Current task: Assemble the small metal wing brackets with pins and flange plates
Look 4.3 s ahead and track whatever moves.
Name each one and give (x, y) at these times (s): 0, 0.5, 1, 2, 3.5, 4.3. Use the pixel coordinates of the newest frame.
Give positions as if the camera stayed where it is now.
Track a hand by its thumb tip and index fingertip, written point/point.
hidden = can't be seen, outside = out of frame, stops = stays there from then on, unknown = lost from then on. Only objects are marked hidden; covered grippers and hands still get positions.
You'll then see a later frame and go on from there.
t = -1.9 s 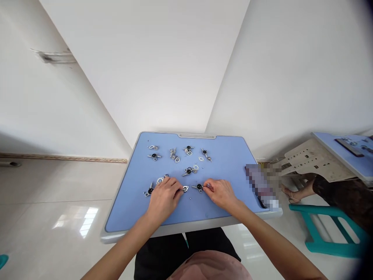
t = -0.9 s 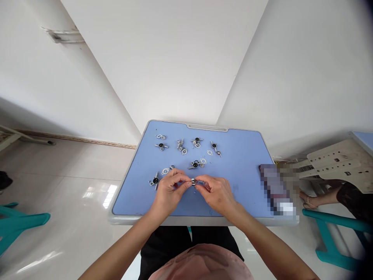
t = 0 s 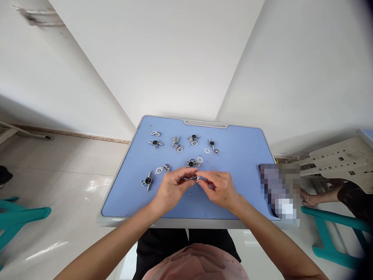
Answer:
oval silver flange plate: (196, 177) (195, 181) (206, 180) (203, 182) hidden (201, 183)
small clear-handled screwdriver: (210, 187) (207, 199) (223, 194) (206, 199) (206, 186) (212, 188)
left hand: (196, 180)/(198, 170) (195, 185)/(200, 176) (197, 183)/(203, 174) (194, 183)/(202, 181) (194, 178)/(197, 182) (201, 187)/(202, 180)
right hand: (200, 179)/(195, 175) (201, 187)/(195, 188) (215, 184)/(207, 184) (203, 189)/(197, 189) (201, 181)/(197, 182) (208, 185)/(203, 181)

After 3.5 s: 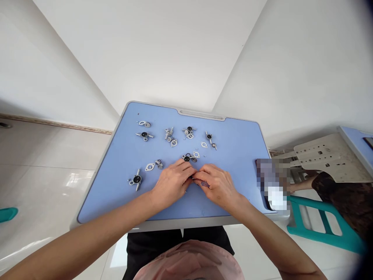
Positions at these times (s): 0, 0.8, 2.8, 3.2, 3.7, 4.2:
small clear-handled screwdriver: (204, 184) (211, 185) (216, 204) (225, 192) (213, 184) (210, 187)
left hand: (191, 175)/(195, 178) (199, 184)/(200, 177) (199, 189)/(202, 185) (196, 184)/(202, 176) (198, 182)/(197, 180) (196, 181)/(198, 177)
right hand: (198, 178)/(194, 179) (206, 181)/(201, 178) (213, 204)/(208, 204) (220, 188)/(213, 188) (210, 180)/(205, 181) (208, 183)/(205, 185)

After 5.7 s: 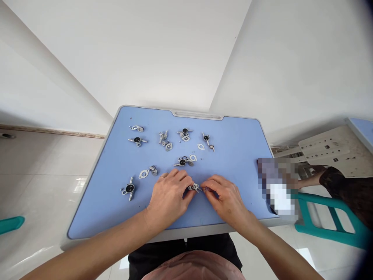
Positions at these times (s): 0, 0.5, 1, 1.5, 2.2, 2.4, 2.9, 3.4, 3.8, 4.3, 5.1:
small clear-handled screwdriver: (212, 192) (207, 185) (208, 186) (205, 189) (203, 190) (204, 189) hidden hidden hidden (216, 193) (208, 205)
left hand: (192, 186)/(192, 188) (190, 187)/(188, 189) (189, 190)/(192, 182) (187, 187)/(188, 193) (184, 185)/(186, 192) (184, 186)/(185, 192) (186, 188)/(188, 195) (175, 188)/(176, 195) (176, 189)/(183, 186) (189, 193)/(193, 188) (188, 192)/(191, 189)
right hand: (207, 187)/(200, 189) (202, 184)/(198, 182) (203, 184)/(198, 186) (201, 186)/(196, 188) (200, 187)/(195, 189) (202, 188)/(195, 184) (199, 187)/(195, 190) (200, 190)/(201, 196) (204, 187)/(205, 194) (211, 192)/(205, 194) (206, 198)/(198, 200)

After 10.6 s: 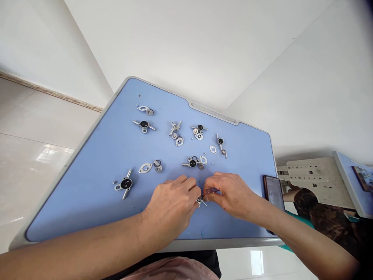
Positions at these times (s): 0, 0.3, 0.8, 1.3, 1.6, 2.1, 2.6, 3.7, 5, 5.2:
small clear-handled screwdriver: (212, 191) (212, 187) (213, 188) (246, 208) (224, 204) (218, 203) (210, 201) (228, 212) (223, 215) (222, 216)
left hand: (192, 197)/(192, 201) (192, 198)/(193, 200) (192, 197)/(192, 200) (193, 199)/(199, 194) (193, 198)/(199, 196) (194, 198)/(197, 198) (196, 197)/(199, 198) (193, 199)/(201, 198) (190, 200)/(198, 201) (190, 200)/(198, 201)
right hand: (206, 194)/(208, 199) (207, 195)/(209, 199) (202, 196)/(207, 198) (242, 205)/(237, 199) (234, 204)/(229, 202) (225, 212)/(225, 209) (212, 205)/(211, 202) (244, 218)/(236, 218) (251, 224)/(230, 223) (230, 226)/(237, 227)

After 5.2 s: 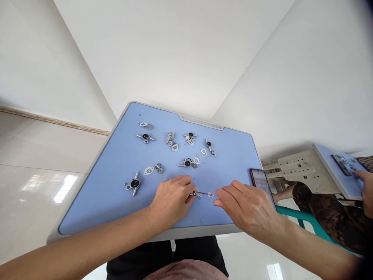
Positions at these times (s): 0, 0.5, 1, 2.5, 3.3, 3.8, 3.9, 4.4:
right hand: (216, 199)/(222, 201) (217, 198)/(214, 200) (213, 193)/(218, 196) (209, 194)/(220, 195) (208, 199)/(213, 191) (215, 191)/(221, 192) (219, 191)/(220, 195) (208, 192)/(208, 188)

